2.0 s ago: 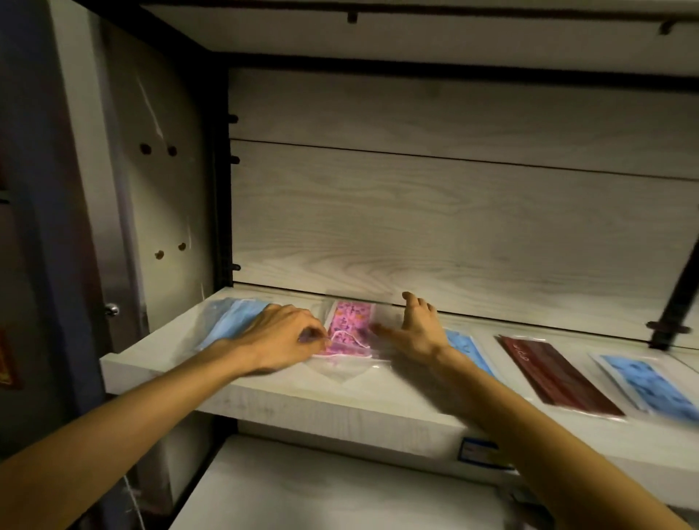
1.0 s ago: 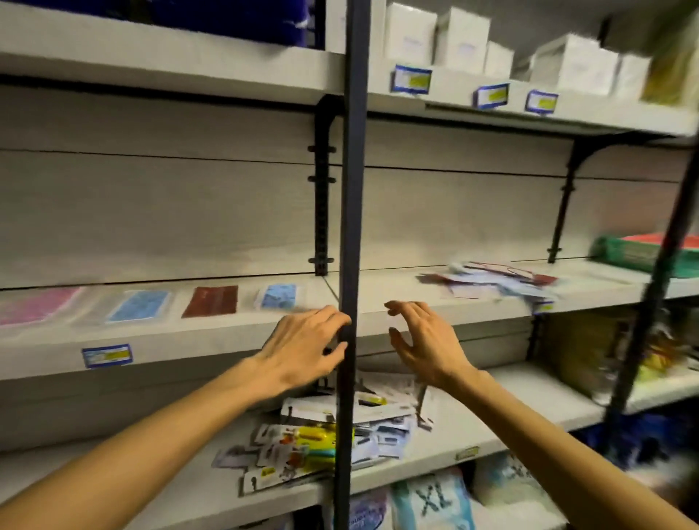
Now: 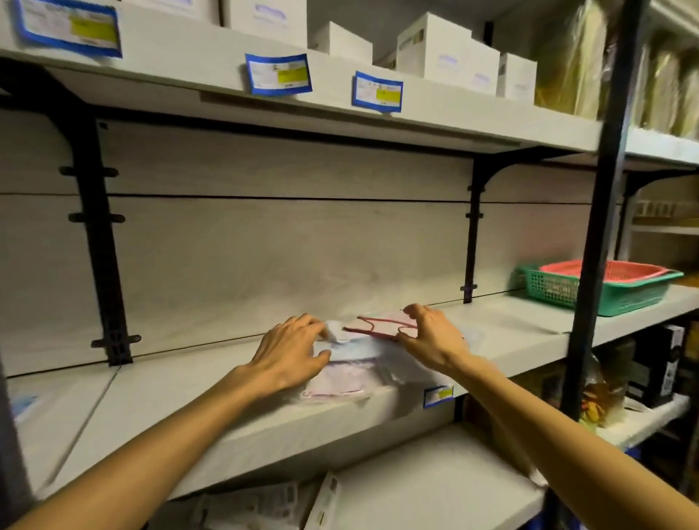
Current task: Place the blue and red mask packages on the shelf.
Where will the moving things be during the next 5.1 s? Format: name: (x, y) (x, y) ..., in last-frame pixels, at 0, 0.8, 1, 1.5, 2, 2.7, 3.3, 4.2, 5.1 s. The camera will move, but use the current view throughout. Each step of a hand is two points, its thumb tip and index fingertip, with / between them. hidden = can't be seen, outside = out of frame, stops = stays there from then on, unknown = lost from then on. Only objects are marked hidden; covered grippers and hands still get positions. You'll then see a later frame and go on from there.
red mask package: (384, 326) (404, 292) (409, 290) (405, 284) (377, 277) (161, 388) outside outside outside
blue mask package with purple cartoon print: hidden (378, 325) (373, 322) (339, 304) (325, 305) outside outside outside outside
left hand: (331, 349)/(332, 335) (379, 331)/(365, 318) (373, 324)/(363, 321) (316, 285)/(334, 298) (322, 322)/(313, 304) outside outside outside outside
right hand: (393, 333)/(406, 310) (423, 289)/(416, 300) (426, 287)/(419, 293) (422, 296)/(417, 290) (394, 290)/(391, 283) (153, 447)/(131, 437) outside outside outside

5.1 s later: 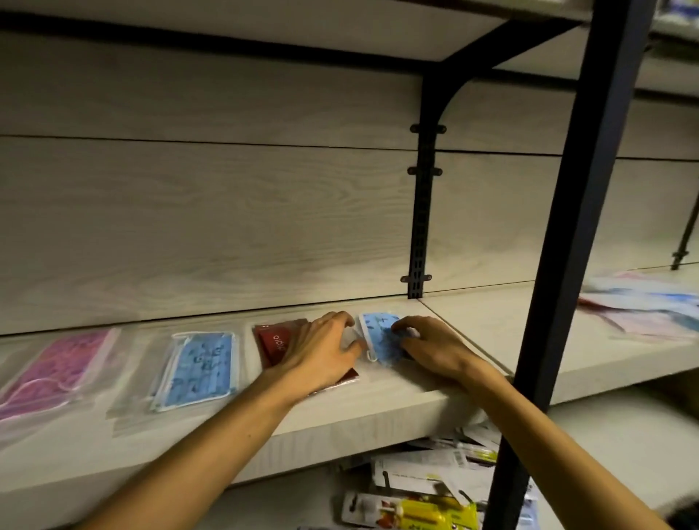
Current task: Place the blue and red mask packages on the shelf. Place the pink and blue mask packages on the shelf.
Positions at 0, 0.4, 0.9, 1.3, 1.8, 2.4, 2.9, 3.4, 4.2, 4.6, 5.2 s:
plain blue mask package: hidden hidden hidden hidden (632, 285) (632, 285) (645, 280) (689, 245) outside outside outside
pink patterned mask package: hidden hidden hidden hidden (628, 276) (628, 276) (628, 276) (616, 285) (611, 281) (611, 280) (608, 311)
left hand: (362, 339)/(355, 320) (358, 320)/(355, 317) (563, 384)/(542, 370) outside/(686, 363) (667, 321)/(642, 302) (644, 285)/(627, 273) (642, 270)/(628, 249) (657, 294)/(620, 281) (629, 281)/(627, 279) (625, 287)/(636, 284) (659, 327)/(628, 290)
right hand: (400, 335)/(390, 326) (400, 319)/(395, 298) (635, 374)/(619, 329) outside outside (666, 290)/(655, 283) (666, 285)/(659, 286) outside/(686, 265) outside outside outside/(683, 292)

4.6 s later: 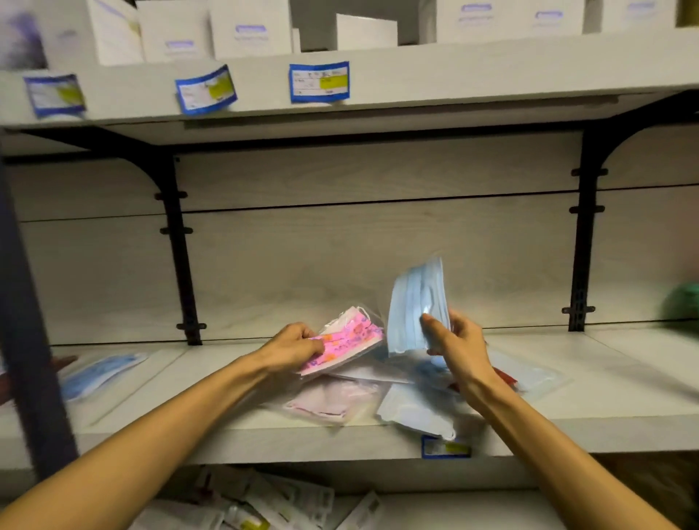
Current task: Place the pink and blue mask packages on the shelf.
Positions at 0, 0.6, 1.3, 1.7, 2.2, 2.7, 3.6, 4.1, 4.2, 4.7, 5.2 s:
plain blue mask package: (417, 307) (210, 337) outside outside (26, 305) outside outside stops
pink patterned mask package: (343, 341) (122, 376) outside outside outside outside outside outside outside outside outside
left hand: (320, 350)/(316, 348) (83, 396)/(69, 355) outside outside outside outside outside outside outside outside outside
right hand: (424, 314)/(423, 311) (192, 379)/(199, 362) outside outside outside/(5, 318) outside outside outside outside outside outside

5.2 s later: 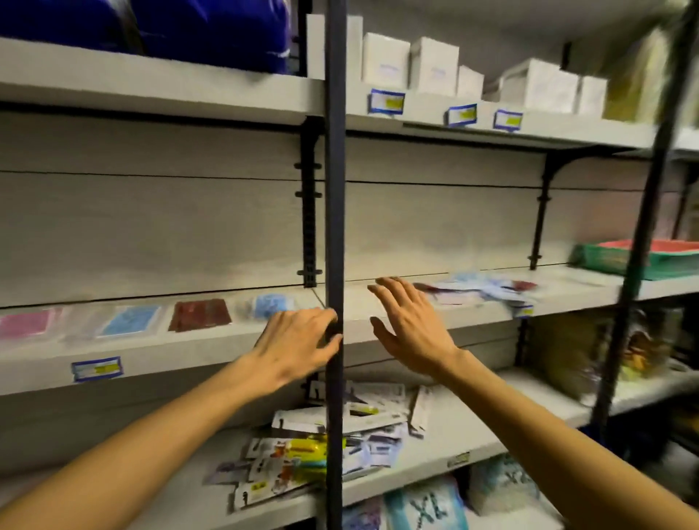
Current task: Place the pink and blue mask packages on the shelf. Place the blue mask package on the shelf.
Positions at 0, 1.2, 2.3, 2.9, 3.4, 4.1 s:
plain blue mask package: hidden (467, 282) (447, 268) (422, 248) (406, 259) (266, 329)
blue mask package with dark print: hidden (483, 270) (479, 259) (465, 244) (451, 256) (317, 331)
left hand: (344, 335)/(335, 325) (450, 286)/(443, 284) (431, 257)/(431, 257) (420, 268)/(418, 274) (405, 281)/(402, 282) (263, 356)/(267, 372)
right hand: (371, 318)/(371, 284) (496, 268)/(515, 280) (489, 258)/(489, 256) (477, 252)/(474, 246) (463, 266)/(463, 261) (336, 336)/(338, 323)

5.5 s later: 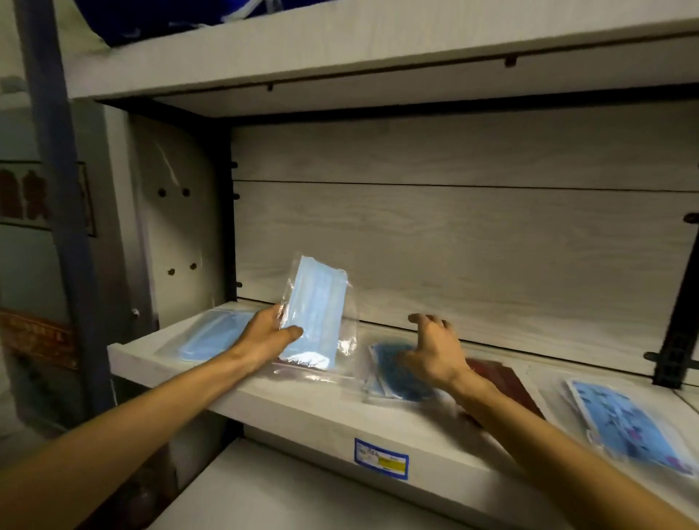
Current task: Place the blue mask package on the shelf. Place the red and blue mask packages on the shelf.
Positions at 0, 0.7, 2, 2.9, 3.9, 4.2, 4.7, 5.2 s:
plain blue mask package: (316, 313) (227, 326) hidden hidden hidden hidden hidden (225, 334)
left hand: (298, 329)/(299, 316) (224, 337)/(213, 308) outside outside outside outside outside outside
right hand: (399, 353)/(410, 319) (262, 349)/(282, 341) outside unknown

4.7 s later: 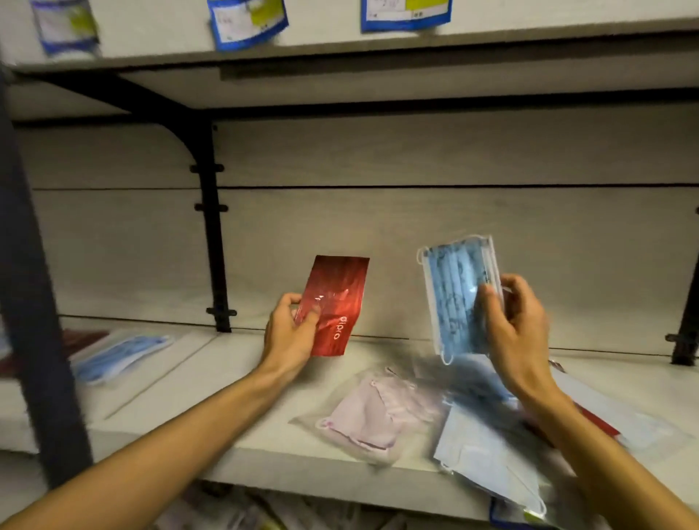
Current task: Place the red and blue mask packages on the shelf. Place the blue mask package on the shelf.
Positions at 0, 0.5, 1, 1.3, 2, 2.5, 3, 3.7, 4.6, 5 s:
red mask package: (332, 305) (219, 336) outside outside outside outside outside (46, 355) outside outside
blue mask package with dark print: (460, 298) (302, 324) outside outside (26, 338) (21, 322) outside outside stops
left hand: (318, 305)/(312, 302) (196, 393)/(192, 345) outside outside outside outside outside (29, 352)/(56, 331) outside outside
right hand: (484, 286)/(479, 293) (328, 314)/(320, 318) outside outside (26, 345)/(33, 333) (17, 322)/(28, 316) outside/(32, 311) (30, 353)/(55, 356) outside/(22, 343) outside/(2, 441)

